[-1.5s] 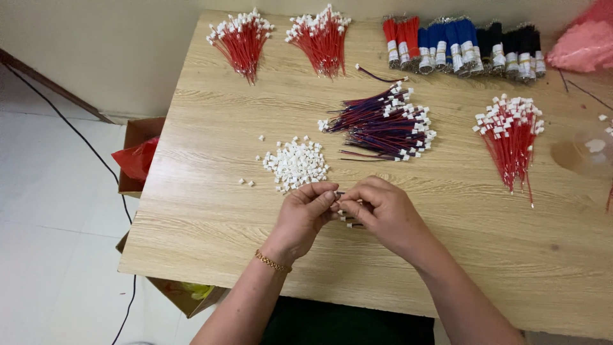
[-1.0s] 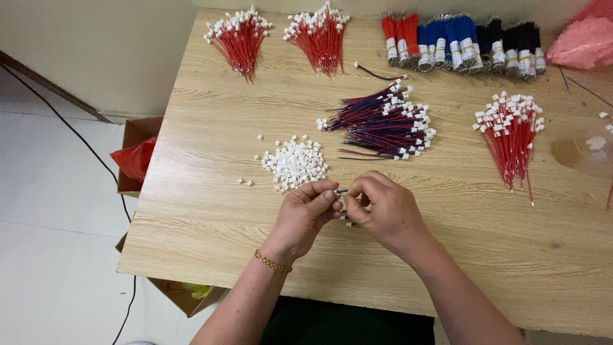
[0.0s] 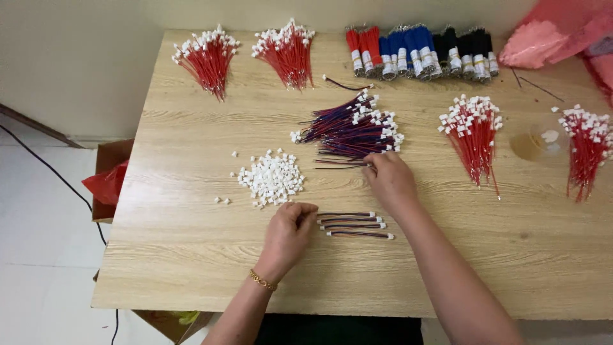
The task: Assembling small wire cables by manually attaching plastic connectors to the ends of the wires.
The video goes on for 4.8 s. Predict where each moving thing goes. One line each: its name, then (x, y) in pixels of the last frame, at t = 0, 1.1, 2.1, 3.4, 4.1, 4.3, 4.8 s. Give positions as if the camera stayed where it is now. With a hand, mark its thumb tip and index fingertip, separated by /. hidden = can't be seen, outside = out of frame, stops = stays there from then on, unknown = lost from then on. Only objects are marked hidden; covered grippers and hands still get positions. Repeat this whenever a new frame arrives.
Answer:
three-wire cable with white connectors: (345, 214) (325, 221) stops
three-wire cable with white connectors: (343, 162) (346, 188) (328, 201) stops
left hand: (315, 218)/(316, 212) (322, 196)/(327, 195) (311, 202)/(316, 200) (310, 206)/(318, 206) (317, 205)/(319, 204) (315, 205)/(319, 207) (306, 204)/(315, 199)
right hand: (365, 172)/(365, 162) (370, 188)/(377, 163) (333, 207)/(329, 207) (323, 208)/(327, 207) (323, 210)/(328, 209) (322, 211)/(327, 211) (327, 207)/(326, 207)

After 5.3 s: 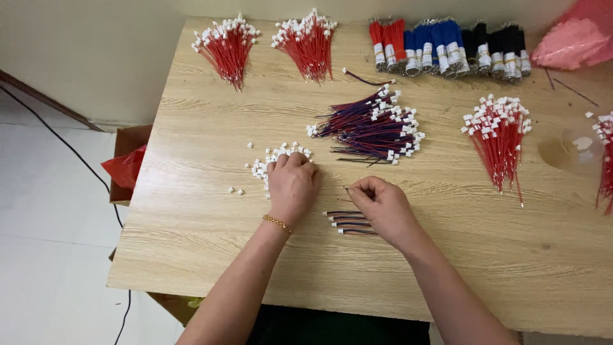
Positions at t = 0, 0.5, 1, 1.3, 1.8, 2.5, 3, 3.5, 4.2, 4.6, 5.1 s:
three-wire cable with white connectors: (351, 191) (346, 197) (338, 205) (338, 209) (337, 208) (336, 212) (334, 214) (335, 216) (335, 217) (336, 216) (331, 212)
small white plastic connector: hidden (325, 192) (332, 204) (333, 209) (333, 209) (327, 209) (326, 210) (328, 214) (330, 216) (331, 215) (327, 206)
left hand: (316, 173)/(315, 172) (324, 193)/(326, 190) (327, 205)/(331, 206) (328, 207)/(330, 209) (329, 206)/(332, 205) (320, 207)/(327, 202) (318, 204)/(329, 205) (322, 205)/(333, 208) (326, 206)/(334, 212) (328, 205)/(334, 209) (321, 197)/(327, 197)
right hand: (353, 194)/(351, 195) (349, 197)/(347, 197) (341, 207)/(339, 207) (341, 212)/(341, 210) (341, 212)/(339, 212) (339, 215)/(341, 215) (336, 217)/(339, 220) (338, 220)/(342, 220) (337, 219)/(342, 220) (339, 215)/(340, 216) (331, 215)/(328, 213)

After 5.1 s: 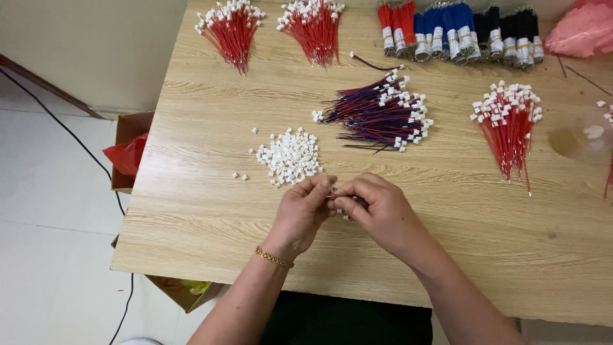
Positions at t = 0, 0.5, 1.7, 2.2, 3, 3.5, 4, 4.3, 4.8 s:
three-wire cable with white connectors: (338, 196) (342, 193) (367, 197) (362, 203) stops
three-wire cable with white connectors: hidden hidden (371, 139) (372, 138) (387, 154) (356, 188) (364, 173) (353, 188) (348, 183)
left hand: (327, 180)/(333, 182) (328, 182)/(331, 172) (341, 197)/(340, 196) (336, 185)/(333, 173) (368, 169)/(377, 147) (360, 192)/(366, 182) (333, 181)/(335, 185) (345, 189)/(347, 191) (339, 182)/(342, 186)
right hand: (339, 197)/(336, 196) (344, 198)/(348, 200) (393, 152)/(401, 142) (400, 149)/(405, 141) (417, 163)/(415, 153) (373, 193)/(371, 179) (400, 168)/(407, 151) (358, 188)/(355, 186) (356, 189)/(354, 190)

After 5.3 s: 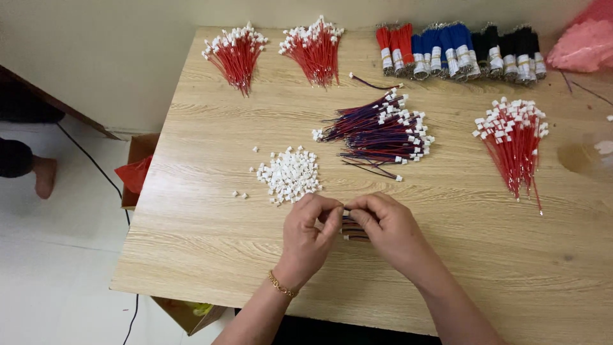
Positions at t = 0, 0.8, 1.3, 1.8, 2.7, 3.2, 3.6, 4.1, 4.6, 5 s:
three-wire cable with white connectors: (346, 208) (360, 201) (354, 209) (346, 219) (347, 223) (347, 222) (348, 223) (349, 223) (348, 213) (348, 198)
small white plastic connector: hidden hidden (339, 204) (342, 216) (340, 219) (340, 219) (341, 220) (342, 220) (342, 211) (342, 198)
left hand: (340, 208)/(341, 207) (323, 183)/(320, 187) (336, 209)/(334, 198) (341, 216)/(343, 215) (336, 220)/(339, 211) (335, 221)/(340, 212) (336, 219)/(342, 211) (336, 220)/(341, 213) (337, 211)/(342, 202) (339, 198)/(342, 189)
right hand: (351, 209)/(348, 205) (363, 208)/(362, 207) (354, 214)/(358, 214) (348, 223)/(348, 221) (350, 228)/(353, 231) (351, 229)/(354, 231) (353, 227)/(357, 232) (356, 228)/(357, 232) (350, 218)/(354, 219) (351, 203)/(353, 204)

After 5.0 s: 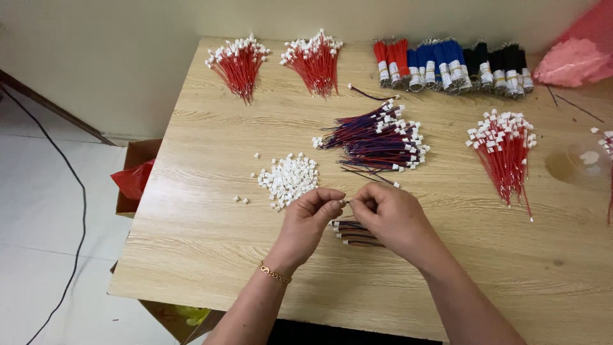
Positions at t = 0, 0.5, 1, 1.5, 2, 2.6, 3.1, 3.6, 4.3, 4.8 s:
right hand: (352, 206)/(354, 208) (352, 190)/(353, 194) (356, 193)/(355, 197) (355, 197)/(354, 198) (353, 199)/(353, 200) (355, 198)/(353, 200) (351, 201)/(349, 201) (350, 201)/(347, 202) (350, 203)/(349, 203) (350, 207)/(349, 209)

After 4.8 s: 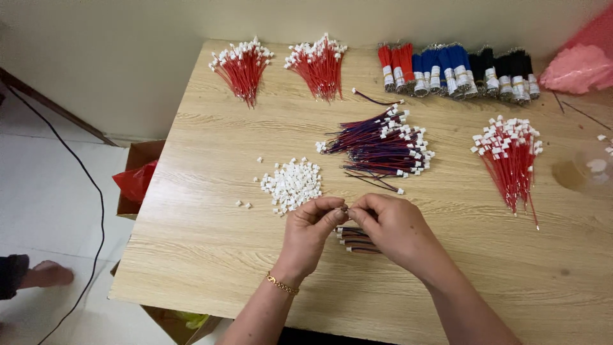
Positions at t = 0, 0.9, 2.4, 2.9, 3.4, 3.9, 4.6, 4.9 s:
three-wire cable with white connectors: (348, 210) (346, 210) (342, 208) (344, 209) (342, 213) (366, 222) (371, 226) (371, 226)
three-wire cable with white connectors: (374, 181) (374, 181) (374, 181) (374, 181) (374, 181) (376, 178) (374, 194) (358, 207)
small white plastic connector: (344, 209) (342, 210) (334, 206) (335, 208) (338, 211) (336, 220) hidden hidden
left hand: (343, 212)/(342, 200) (338, 211)/(342, 203) (329, 206)/(333, 200) (330, 210)/(333, 202) (336, 214)/(338, 207) (336, 224)/(337, 217) (372, 200)/(379, 177) (356, 209)/(363, 207)
right hand: (355, 215)/(353, 216) (352, 215)/(351, 220) (343, 217)/(342, 216) (346, 212)/(351, 213) (343, 212)/(349, 215) (396, 187)/(400, 188) (383, 202)/(382, 190) (373, 209)/(373, 198)

